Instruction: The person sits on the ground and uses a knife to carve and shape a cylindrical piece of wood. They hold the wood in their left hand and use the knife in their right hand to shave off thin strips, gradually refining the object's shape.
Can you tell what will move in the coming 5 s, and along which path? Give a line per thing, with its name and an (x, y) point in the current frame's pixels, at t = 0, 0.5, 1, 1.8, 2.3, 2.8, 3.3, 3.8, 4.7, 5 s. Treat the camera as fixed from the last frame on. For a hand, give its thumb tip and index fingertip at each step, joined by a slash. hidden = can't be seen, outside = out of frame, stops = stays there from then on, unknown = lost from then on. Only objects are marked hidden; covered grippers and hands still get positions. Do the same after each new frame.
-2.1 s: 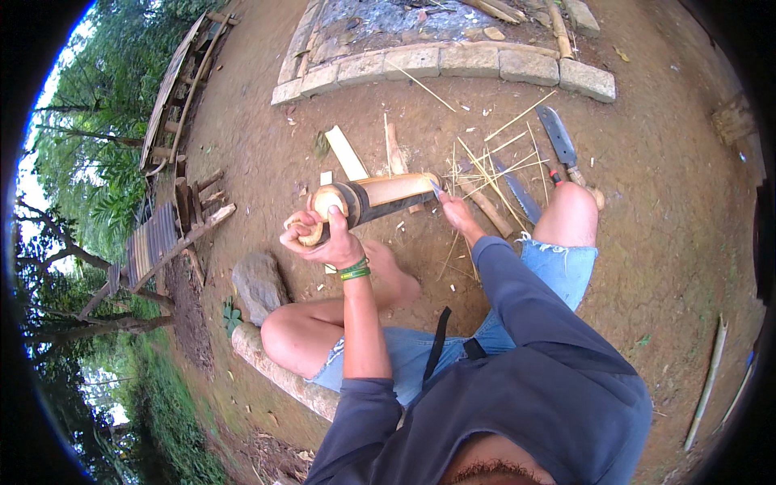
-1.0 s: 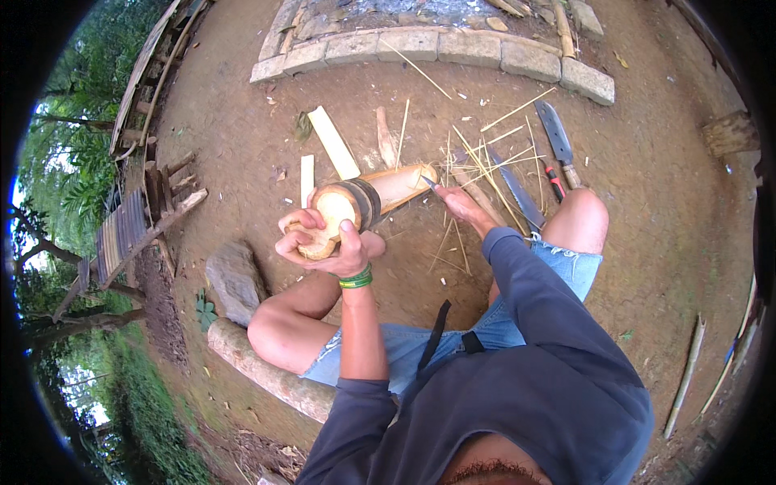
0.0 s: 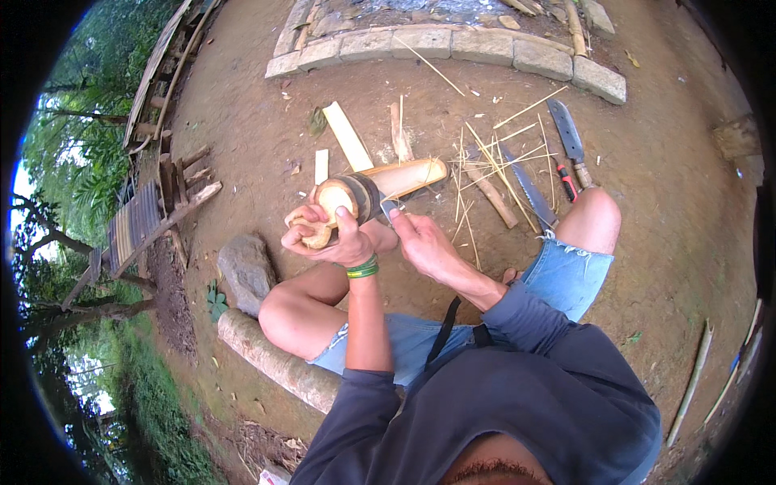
hollowed bamboo section: (382, 187) (388, 181) (396, 181) (391, 181) (397, 180) (373, 176) (384, 173) (379, 167) (387, 157) (405, 146)
small black-handled knife: (394, 215) (435, 180) (423, 193) (418, 214) (424, 209) (390, 193) (402, 203) (405, 192) (432, 154) (444, 139)
left hand: (341, 206)/(307, 230) (348, 189)/(315, 220) (357, 188)/(325, 215) (352, 184)/(322, 215) (376, 190)/(339, 219) (333, 178)/(306, 207) (343, 170)/(307, 192) (339, 169)/(306, 193) (374, 182)/(329, 152) (316, 249)/(316, 245)
right hand: (393, 213)/(390, 234) (433, 177)/(430, 198) (424, 190)/(421, 212) (421, 189)/(416, 220) (420, 218)/(418, 225) (393, 209)/(401, 202) (403, 214)/(409, 209) (420, 214)/(419, 204) (404, 186)/(419, 154) (412, 172)/(426, 133)

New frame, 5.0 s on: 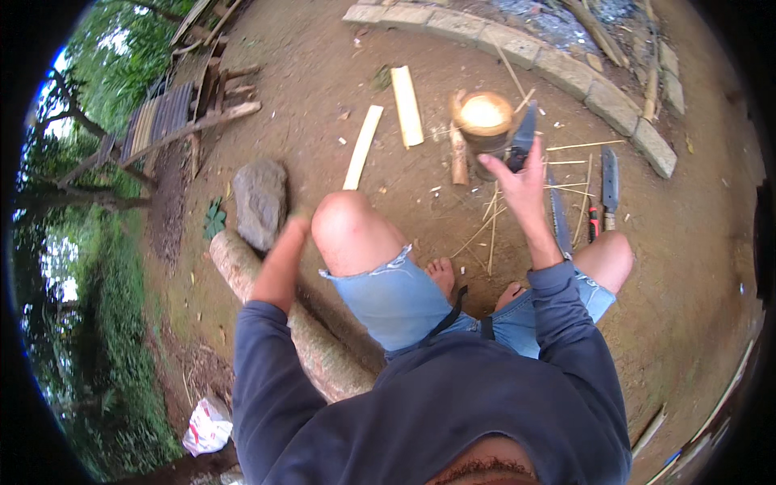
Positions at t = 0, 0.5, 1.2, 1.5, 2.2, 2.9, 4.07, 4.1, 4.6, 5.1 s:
hollowed bamboo section: (485, 131) (442, 138) (450, 149) (456, 147) (465, 141) (464, 156) (478, 140) (477, 141) (485, 140) (457, 137)
small black-handled knife: (523, 139) (473, 150) (461, 189) (458, 191) (490, 181) (477, 179) (500, 179) (496, 177) (503, 195) (492, 180)
left hand: (345, 195)/(345, 191) (400, 121)/(370, 93) (396, 153)/(362, 127) (412, 150)/(373, 127) (424, 132)/(380, 120) (451, 164)/(399, 135) (443, 143)/(394, 127) (442, 144)/(393, 128) (456, 165)/(399, 133) (405, 135)/(357, 123)
right hand: (484, 156)/(508, 128) (463, 162)/(471, 156) (465, 185)/(461, 206) (464, 188)/(458, 211) (495, 181)/(481, 194) (474, 186)/(481, 185) (502, 190)/(503, 187) (499, 189)/(500, 185) (505, 204)/(509, 202) (491, 190)/(494, 193)

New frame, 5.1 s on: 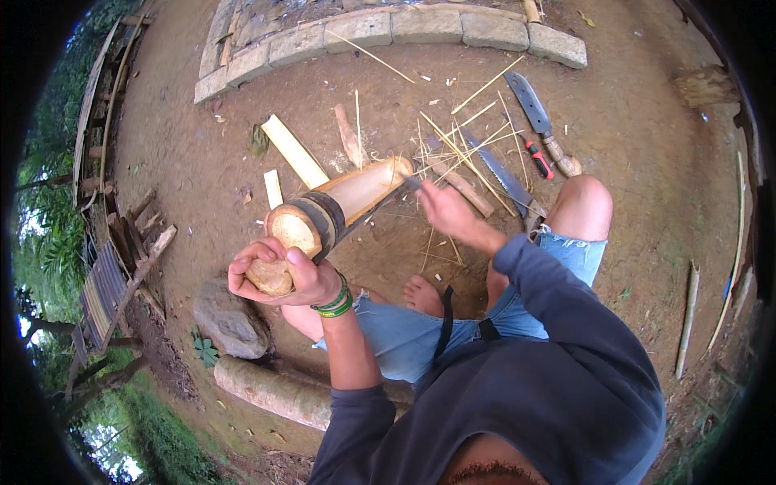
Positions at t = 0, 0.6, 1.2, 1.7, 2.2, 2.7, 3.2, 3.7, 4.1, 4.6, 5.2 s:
hollowed bamboo section: (346, 205) (365, 198) (369, 196) (363, 195) (361, 205) (365, 217) (344, 198) (320, 160) (327, 158) (347, 236) (347, 233)
small black-handled knife: (416, 186) (432, 185) (436, 196) (424, 210) (432, 211) (400, 270) (449, 204) (583, 163) (637, 61) (368, 268) (418, 228)
left hand: (290, 249)/(242, 258) (331, 263)/(258, 240) (352, 293)/(273, 252) (349, 301)/(272, 261) (345, 301)/(269, 266) (346, 309)/(272, 275) (319, 225)/(250, 188) (245, 113)/(219, 105) (250, 102)/(216, 98) (278, 284)/(232, 229) (281, 281)/(228, 245)
right hand: (420, 197)/(424, 197) (435, 188)/(439, 192) (432, 193)/(453, 201) (418, 207)/(445, 215) (425, 205)/(454, 215) (377, 256)/(412, 277) (448, 180)/(447, 211) (586, 174)/(587, 172) (629, 77)/(631, 68) (372, 276)/(379, 267) (428, 246)/(430, 238)

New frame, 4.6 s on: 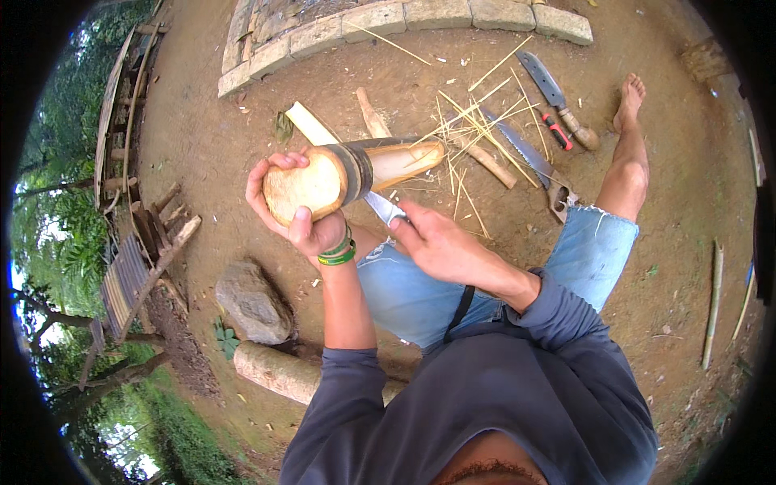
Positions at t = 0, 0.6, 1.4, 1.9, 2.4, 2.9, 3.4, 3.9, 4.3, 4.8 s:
hollowed bamboo section: (373, 166) (373, 164) (405, 147) (394, 136) (356, 133) (374, 119) (393, 128) (400, 148) (400, 145) (361, 169)
small black-handled knife: (394, 216) (443, 177) (441, 181) (488, 179) (442, 121) (407, 121) (406, 162) (423, 171) (478, 164) (470, 149)
left hand: (302, 212)/(261, 161) (306, 210)/(256, 176) (349, 181)/(286, 175) (342, 121)/(284, 120) (286, 93)/(251, 94) (299, 107)/(267, 111) (317, 142)/(271, 133) (316, 182)/(269, 131) (319, 188)/(268, 147) (261, 221)/(240, 183)
right hand: (398, 221)/(405, 218) (454, 195)/(455, 187) (450, 199)/(451, 192) (487, 188)/(492, 183) (437, 130)/(436, 135) (391, 133)/(393, 132) (408, 173)/(410, 161) (438, 186)/(431, 177) (474, 167)/(479, 167) (463, 149)/(459, 154)

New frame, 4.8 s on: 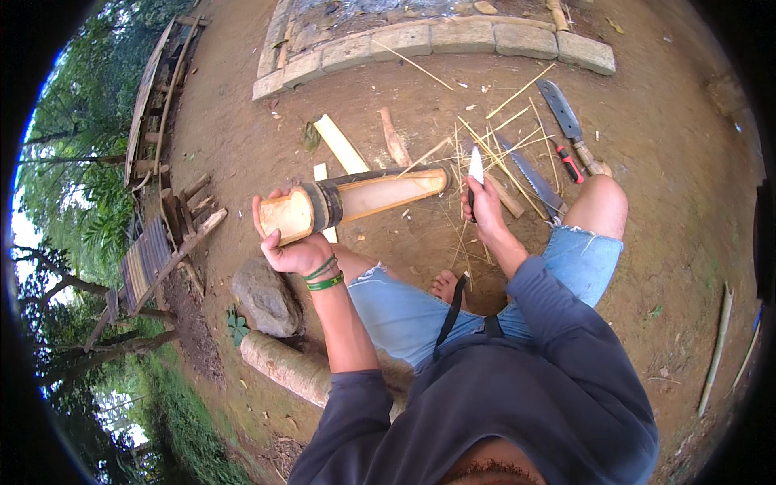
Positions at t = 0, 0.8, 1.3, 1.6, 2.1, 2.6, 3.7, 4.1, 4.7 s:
hollowed bamboo section: (364, 195) (387, 160) (432, 108) (429, 134) (403, 92) (358, 153) (377, 192) (372, 192) (374, 172)
small black-handled knife: (475, 178) (378, 129) (426, 29) (459, 34) outside (455, 11) (462, 158) (513, 107) (519, 142)
left hand: (273, 233)/(259, 197) (322, 174)/(333, 149) (434, 187)/(416, 185) (453, 199)/(437, 200) (464, 168)/(415, 102) (354, 140)/(362, 134) (376, 184)/(383, 172) (369, 198)/(371, 176) (364, 176)/(381, 154)
right hand: (468, 178)/(464, 183) (369, 177)/(371, 112) (405, 56)/(427, 43) (428, 58)/(454, 57) outside (433, 39)/(441, 37) (467, 165)/(469, 151) (499, 121)/(512, 128) (504, 140)/(500, 141)

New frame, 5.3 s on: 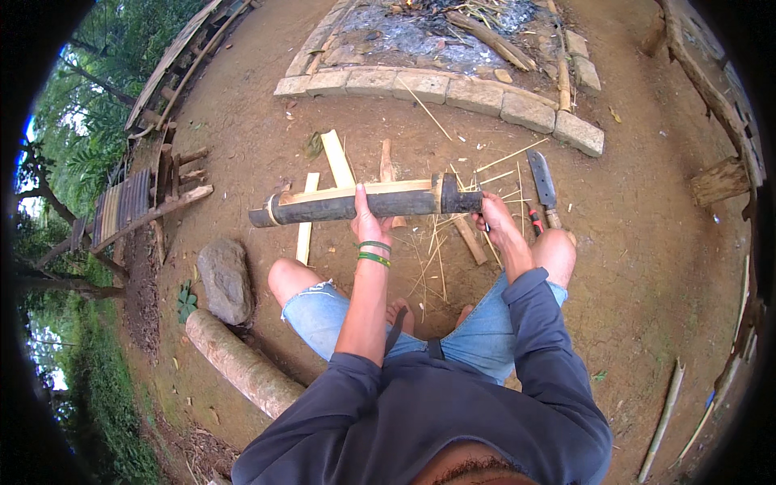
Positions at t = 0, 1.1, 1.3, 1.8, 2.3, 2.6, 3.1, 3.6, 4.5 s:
hollowed bamboo section: (364, 201) (361, 174) (361, 176) (352, 182) (390, 169) (410, 160) (421, 159) (419, 159) (409, 150)
small black-handled knife: (480, 204) (492, 166) (490, 164) (463, 175) (470, 180) (481, 192) (492, 190) (491, 188) (470, 185)
left hand: (358, 187)/(368, 192) (349, 179)/(354, 157) (350, 182)/(352, 158) (343, 189)/(350, 167) (194, 276)/(206, 253) (331, 248)/(333, 250) (367, 243)/(351, 228) (360, 229)/(347, 229) (348, 175)/(338, 152)
right hand: (472, 197)/(467, 200) (487, 166)/(475, 175) (489, 164)/(472, 174) (456, 182)/(451, 182) (448, 194)/(453, 185) (466, 188)/(465, 185) (483, 186)/(480, 186) (481, 185)/(478, 183) (458, 175)/(451, 174)

